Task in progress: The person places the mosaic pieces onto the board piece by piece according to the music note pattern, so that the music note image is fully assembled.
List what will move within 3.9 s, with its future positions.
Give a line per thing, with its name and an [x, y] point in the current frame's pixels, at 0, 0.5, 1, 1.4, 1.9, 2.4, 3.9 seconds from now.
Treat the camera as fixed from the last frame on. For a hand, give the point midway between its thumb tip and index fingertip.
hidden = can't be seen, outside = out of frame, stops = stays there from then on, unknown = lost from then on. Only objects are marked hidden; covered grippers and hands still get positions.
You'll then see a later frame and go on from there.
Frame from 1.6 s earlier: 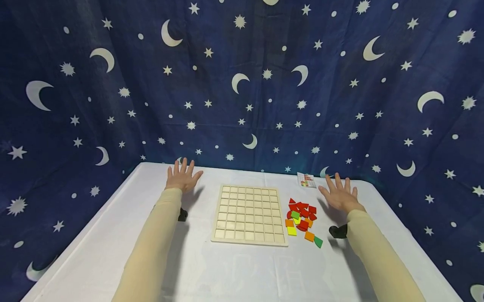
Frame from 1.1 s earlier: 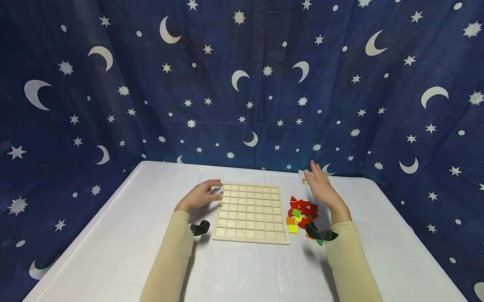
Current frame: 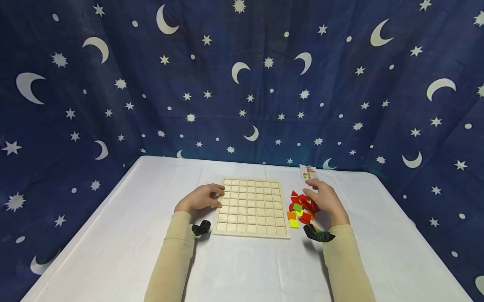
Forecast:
red square tile: [302, 198] [302, 198] [302, 198] [302, 196] [301, 194] [284, 180] [250, 183]
right hand: [307, 187] [303, 198] [301, 199] [302, 198] [303, 197] [285, 183] [253, 182]

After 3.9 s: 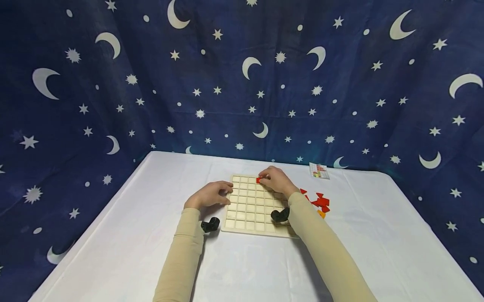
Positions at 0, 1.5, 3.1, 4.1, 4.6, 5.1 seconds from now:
red triangle tile: hidden [300, 186] [267, 181] stops
right hand: [262, 179] [301, 189] [269, 182] [274, 179] [308, 186] [310, 199]

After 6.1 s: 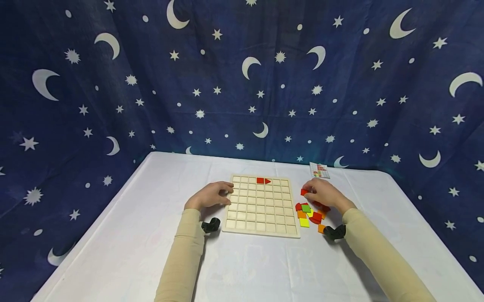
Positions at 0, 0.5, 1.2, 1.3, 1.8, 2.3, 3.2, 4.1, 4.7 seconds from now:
red square tile: [305, 191] [304, 190] [281, 182] [276, 181] [262, 185] stops
right hand: [306, 195] [307, 193] [282, 184] [278, 184] [264, 186] [261, 188] [295, 188] [322, 205] [322, 203]

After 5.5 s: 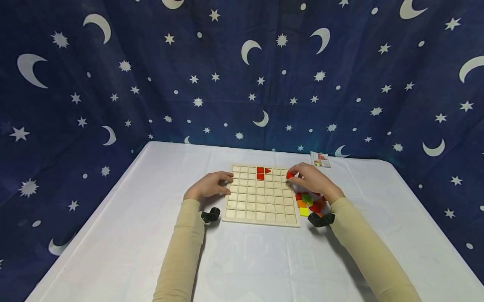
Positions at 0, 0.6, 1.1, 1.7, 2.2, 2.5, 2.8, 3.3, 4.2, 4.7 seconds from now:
red square tile: [290, 175] [269, 177] stops
red triangle tile: [321, 184] [321, 184] [321, 184] [321, 184] [321, 184] [319, 184] [317, 180] [316, 180] [278, 176] [275, 178]
right hand: [291, 178] [271, 179] [271, 178] [312, 182] [329, 187] [321, 186] [317, 183] [316, 182] [278, 178] [277, 178]

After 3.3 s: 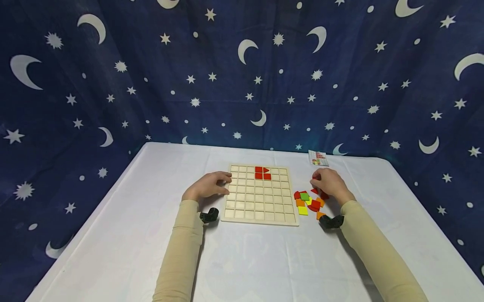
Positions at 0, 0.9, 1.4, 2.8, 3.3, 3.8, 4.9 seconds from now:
red triangle tile: [315, 179] [277, 175] stops
red square tile: [325, 189] [325, 189] [325, 189] [325, 189] [323, 186] [297, 176] [258, 182]
right hand: [315, 181] [277, 177] [276, 177] [328, 190] [326, 188] [299, 178] [259, 184]

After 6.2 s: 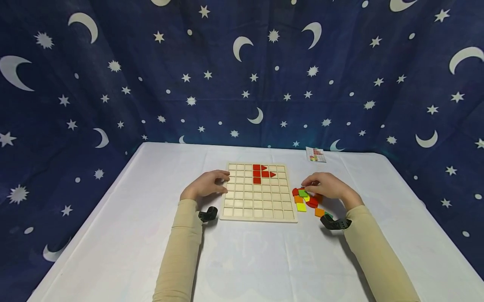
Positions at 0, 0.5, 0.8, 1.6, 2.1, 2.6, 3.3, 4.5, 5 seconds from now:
red square tile: [302, 190] [301, 191] [300, 190] [301, 182] [300, 178] [277, 179] [265, 181] stops
right hand: [306, 189] [303, 192] [301, 191] [301, 186] [300, 181] [277, 180] [267, 183] [303, 174] [317, 203]

